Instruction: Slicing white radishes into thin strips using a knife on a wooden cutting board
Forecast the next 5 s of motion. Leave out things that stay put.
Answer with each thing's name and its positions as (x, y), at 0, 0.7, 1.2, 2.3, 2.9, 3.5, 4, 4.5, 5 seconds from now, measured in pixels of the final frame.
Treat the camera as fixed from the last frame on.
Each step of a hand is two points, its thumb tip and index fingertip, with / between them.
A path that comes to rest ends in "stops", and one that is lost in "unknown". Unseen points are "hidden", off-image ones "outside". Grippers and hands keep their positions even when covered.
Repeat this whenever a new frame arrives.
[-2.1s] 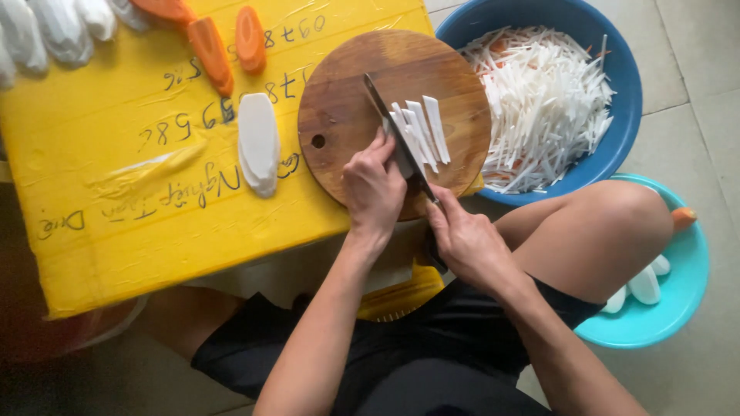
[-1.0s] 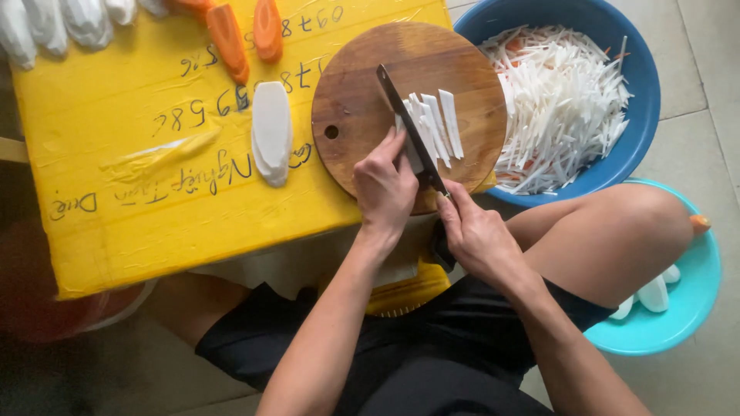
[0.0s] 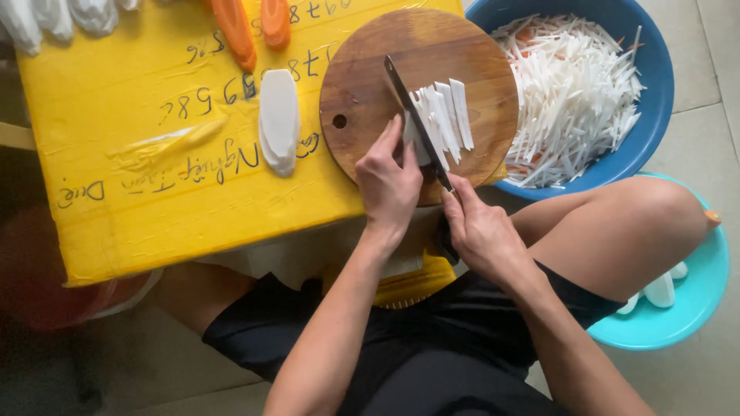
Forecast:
kitchen knife: (424, 138) (423, 135) (419, 136) (419, 138) (426, 143) (422, 147) (424, 151) (428, 139) (430, 161)
left hand: (410, 144)/(402, 111) (408, 138)/(405, 129) (407, 142)/(403, 130) (404, 147)/(403, 136) (410, 147)/(404, 134) (400, 151)/(391, 140) (405, 148)/(398, 138) (407, 142)/(407, 134) (408, 143)/(406, 136)
right hand: (448, 196)/(440, 175) (449, 198)/(443, 176) (444, 195)/(438, 175) (447, 197)/(440, 175) (448, 204)/(443, 182) (447, 206)/(440, 182) (439, 213)/(433, 192) (448, 208)/(444, 182) (451, 225)/(446, 202)

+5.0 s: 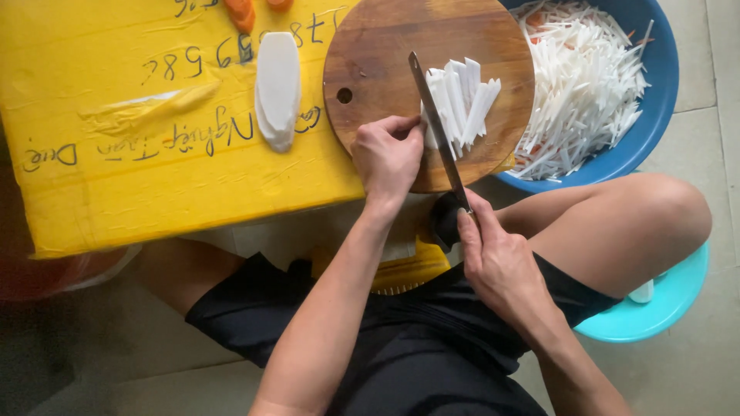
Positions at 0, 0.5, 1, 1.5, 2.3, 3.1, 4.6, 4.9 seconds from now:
kitchen knife: (445, 144) (433, 120) (437, 125) (433, 122) (420, 134) (410, 136) (399, 165) (441, 141)
left hand: (421, 123)/(419, 116) (418, 131)/(418, 124) (420, 132)/(419, 125) (419, 134)/(418, 126) (400, 134)/(400, 125) (395, 139)/(396, 130) (299, 94)/(256, 29) (311, 108)/(273, 24)
right hand: (463, 214)/(457, 190) (453, 186)/(446, 163) (458, 195)/(452, 168) (455, 188)/(449, 165) (443, 202)/(436, 173) (434, 204)/(425, 177) (431, 223)/(420, 201) (463, 201)/(453, 175)

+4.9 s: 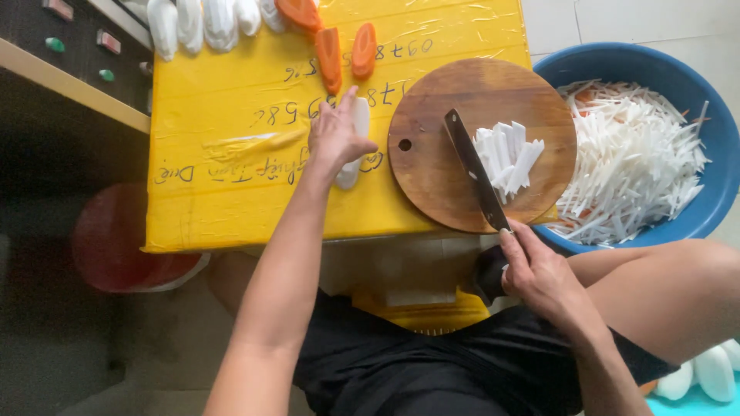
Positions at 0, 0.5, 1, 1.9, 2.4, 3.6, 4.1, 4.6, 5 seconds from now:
kitchen knife: (483, 185) (483, 186) (487, 187) (631, 142) (604, 144) (671, 121) (508, 153) (494, 170) (497, 151)
stack of white radish slices: (354, 141) (345, 158) (350, 173) (474, 168) (481, 165) (495, 170) (477, 167) (469, 159) (465, 157)
left hand: (373, 152)/(353, 88) (363, 161)/(351, 114) (366, 182)/(359, 135) (492, 163)/(468, 114) (489, 132)/(489, 108) (564, 67)/(567, 46) (484, 152)/(486, 136) (475, 152)/(479, 131) (473, 161)/(473, 132)
right hand: (501, 237)/(493, 216) (502, 236)/(494, 213) (505, 238)/(499, 215) (629, 179)/(632, 170) (588, 192)/(604, 162) (644, 164)/(654, 151) (511, 211)/(511, 185) (498, 229)/(502, 204) (501, 205)/(502, 187)

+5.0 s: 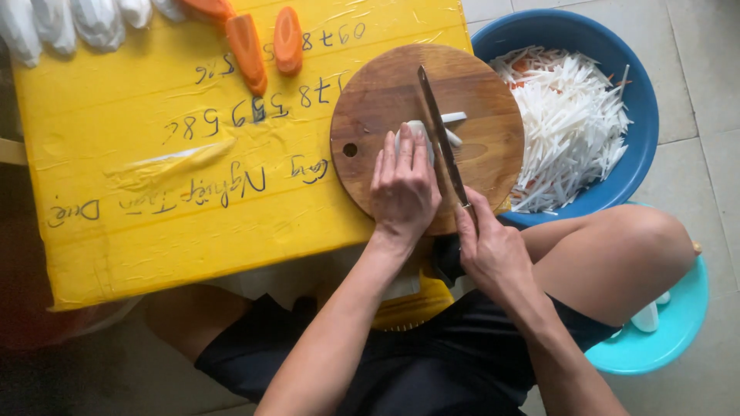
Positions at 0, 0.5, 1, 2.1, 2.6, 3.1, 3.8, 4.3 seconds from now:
kitchen knife: (447, 151) (441, 157) (436, 151) (438, 158) (435, 154) (440, 170) (447, 151) (441, 171)
left hand: (423, 163)/(420, 132) (420, 161)/(421, 134) (420, 174)/(416, 135) (423, 175)/(415, 136) (419, 173)/(415, 136) (423, 178)/(413, 138) (417, 173)/(417, 139) (418, 175)/(416, 140)
right hand: (458, 210)/(456, 188) (456, 223)/(455, 195) (453, 210)/(449, 188) (458, 222)/(456, 199) (455, 212)/(450, 189) (460, 233)/(454, 209) (463, 217)/(460, 196) (463, 237)/(455, 212)

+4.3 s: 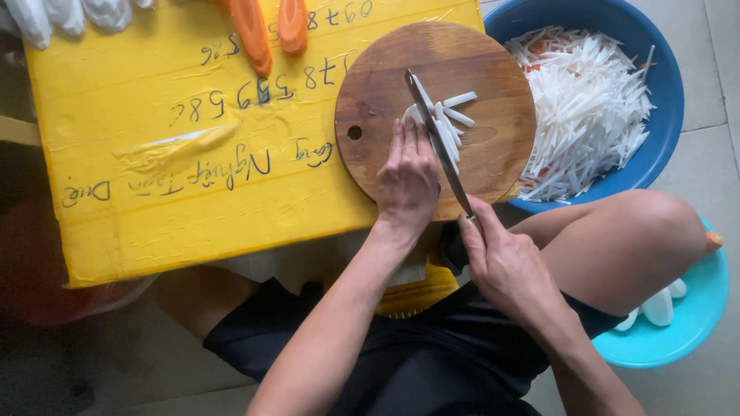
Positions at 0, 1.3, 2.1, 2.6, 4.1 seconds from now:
kitchen knife: (444, 156) (446, 145) (434, 148) (452, 142) (480, 151)
right hand: (464, 223)/(458, 198) (464, 209)/(460, 189) (453, 212)/(448, 190) (464, 213)/(463, 187) (491, 214)/(487, 193)

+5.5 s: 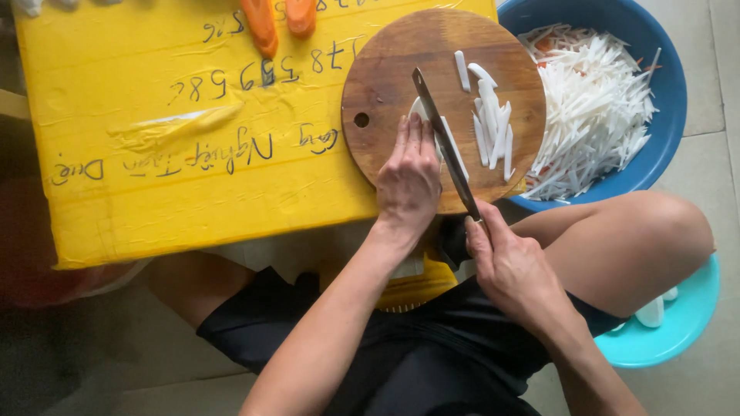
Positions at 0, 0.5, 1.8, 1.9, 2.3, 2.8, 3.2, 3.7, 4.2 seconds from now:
kitchen knife: (451, 157) (470, 125) (453, 145) (444, 148) (443, 158) (446, 144) (446, 163) (442, 150) (444, 166)
right hand: (471, 225)/(465, 203) (478, 199)/(475, 173) (470, 213)/(466, 189) (464, 216)/(460, 191) (461, 222)/(456, 198) (466, 212)/(460, 187) (467, 230)/(460, 208) (462, 216)/(455, 192) (464, 234)/(458, 211)

